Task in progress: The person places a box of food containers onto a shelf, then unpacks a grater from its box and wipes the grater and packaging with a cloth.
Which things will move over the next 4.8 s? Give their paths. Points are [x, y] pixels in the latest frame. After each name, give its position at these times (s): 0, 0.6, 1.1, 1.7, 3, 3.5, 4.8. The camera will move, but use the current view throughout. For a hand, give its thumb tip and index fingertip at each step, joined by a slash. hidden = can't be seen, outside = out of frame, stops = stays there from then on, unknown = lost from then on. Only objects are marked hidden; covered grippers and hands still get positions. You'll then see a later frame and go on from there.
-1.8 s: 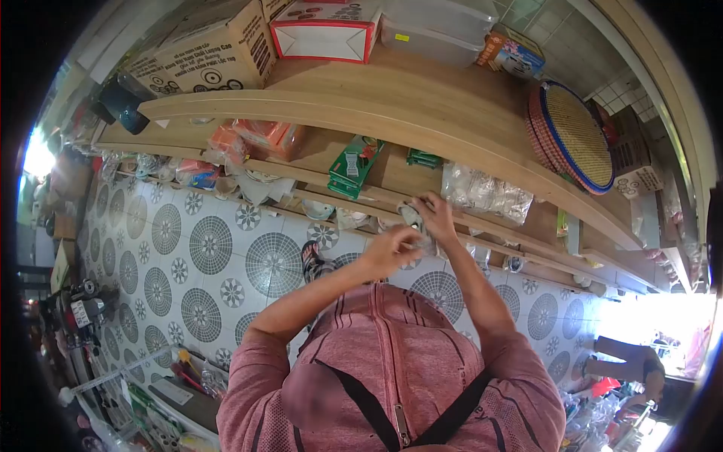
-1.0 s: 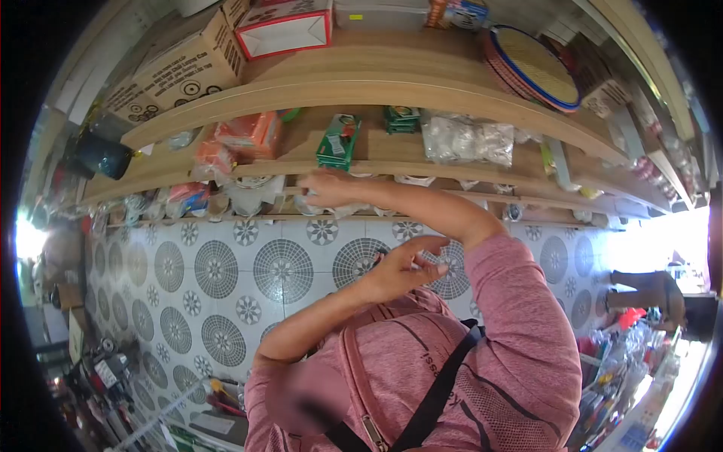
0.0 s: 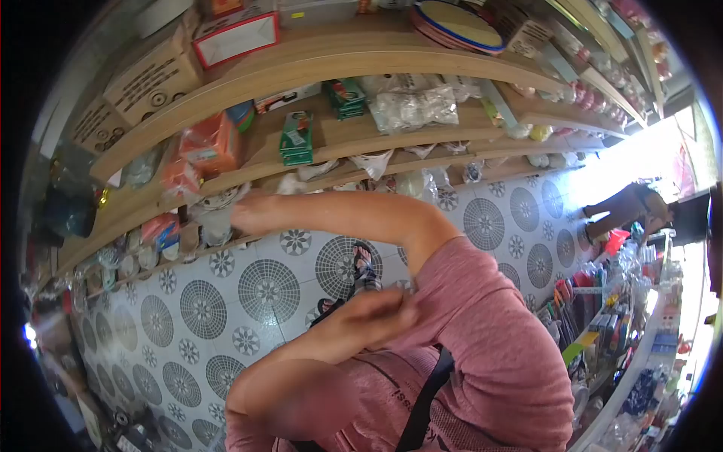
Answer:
grey-white wiping cloth: [215, 215] [158, 259] [158, 259] [158, 259] [381, 149] [341, 122] [315, 153]
green grater package: [297, 136] [297, 136] [297, 136] [297, 136] [297, 136] [300, 126] [318, 179]
left hand: [410, 308]/[412, 316] [288, 445]/[356, 408] [441, 402]/[500, 400] [283, 378]/[352, 389] [319, 130]/[287, 112] [327, 124]/[301, 111] [286, 165]/[310, 155]
right hand: [250, 227]/[248, 224] [157, 333]/[153, 331] [194, 348]/[193, 344] [154, 307]/[157, 303] [384, 124]/[378, 123] [338, 104]/[337, 96] [305, 133]/[296, 124]

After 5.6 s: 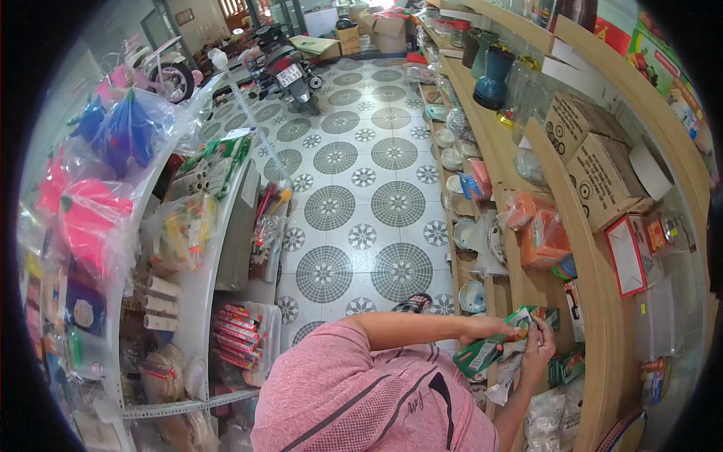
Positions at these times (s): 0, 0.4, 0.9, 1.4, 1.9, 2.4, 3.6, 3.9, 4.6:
grey-white wiping cloth: [508, 371] [498, 377] [508, 370] [531, 358] [496, 367] [494, 376] [514, 401] [482, 419] [507, 400]
green grater package: [493, 344] [481, 353] [491, 355] [505, 355] [491, 339] [488, 356] [574, 367] [570, 368] [573, 373]
left hand: [522, 329]/[518, 341] [521, 323]/[521, 324] [515, 332]/[511, 330] [515, 330]/[521, 323] [518, 312]/[518, 302] [515, 333]/[525, 321] [555, 372]/[552, 366] [568, 370]/[572, 357] [549, 329]/[560, 306]
right hand: [531, 326]/[534, 319] [521, 338]/[520, 335] [523, 340]/[522, 338] [551, 336]/[558, 334] [509, 351]/[523, 341] [518, 342]/[516, 345] [534, 403]/[530, 400] [493, 421]/[491, 417] [503, 412]/[509, 404]

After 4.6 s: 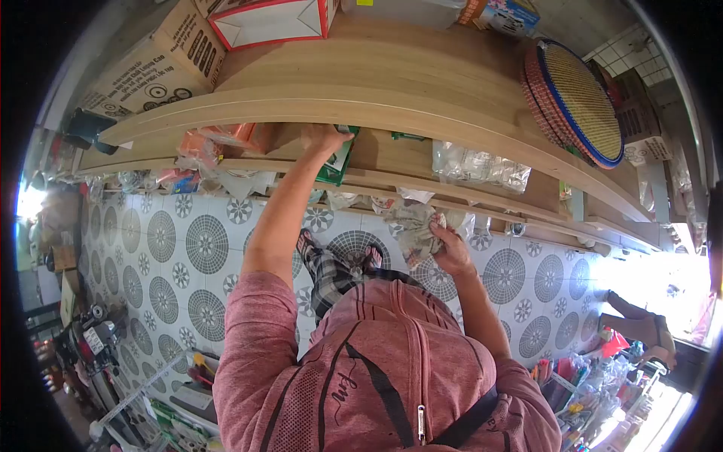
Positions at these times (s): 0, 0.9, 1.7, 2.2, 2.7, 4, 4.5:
grey-white wiping cloth: [415, 229] [376, 228] [394, 223] [364, 239] [363, 258] [472, 248] [443, 243]
green grater package: [337, 156] [336, 176] [324, 231] [344, 240] [327, 212] [409, 144] hidden
left hand: [349, 133]/[327, 111] [330, 161]/[327, 159] [313, 213]/[315, 212] [322, 194]/[359, 196] [300, 180]/[298, 173] [386, 140]/[391, 132] [405, 129]/[402, 127]
right hand: [432, 226]/[425, 214] [369, 213]/[380, 185] [414, 198]/[404, 201] [368, 233]/[366, 214] [363, 282]/[361, 270] [478, 234]/[484, 230] [460, 247]/[451, 244]

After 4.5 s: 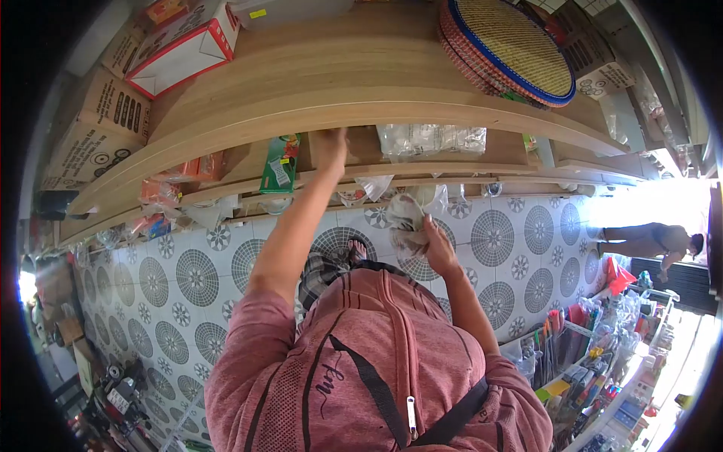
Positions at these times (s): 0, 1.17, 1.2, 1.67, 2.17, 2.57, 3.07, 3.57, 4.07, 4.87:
grey-white wiping cloth: [407, 224] [369, 216] [365, 216] [392, 198] [365, 210] [349, 181] [329, 198] [357, 228] [312, 203] [346, 233]
green grater package: [281, 163] [281, 163] [281, 163] [281, 163] [313, 178] [322, 219] [338, 249] [324, 263] [290, 240] [319, 235]
left hand: [342, 121]/[339, 119] [423, 236]/[423, 211] [419, 231]/[417, 203] [311, 169]/[293, 153] [311, 165]/[294, 162] [320, 193]/[316, 186] [309, 203]/[339, 201] [324, 234]/[316, 220] [265, 208]/[263, 210] [289, 223]/[279, 194]
right hand: [424, 224]/[415, 222] [384, 233]/[383, 204] [384, 233]/[382, 203] [366, 184]/[358, 164] [340, 185]/[343, 175] [333, 181]/[325, 174] [318, 171]/[324, 160] [323, 185]/[314, 187] [314, 207]/[297, 219] [324, 191]/[310, 213]

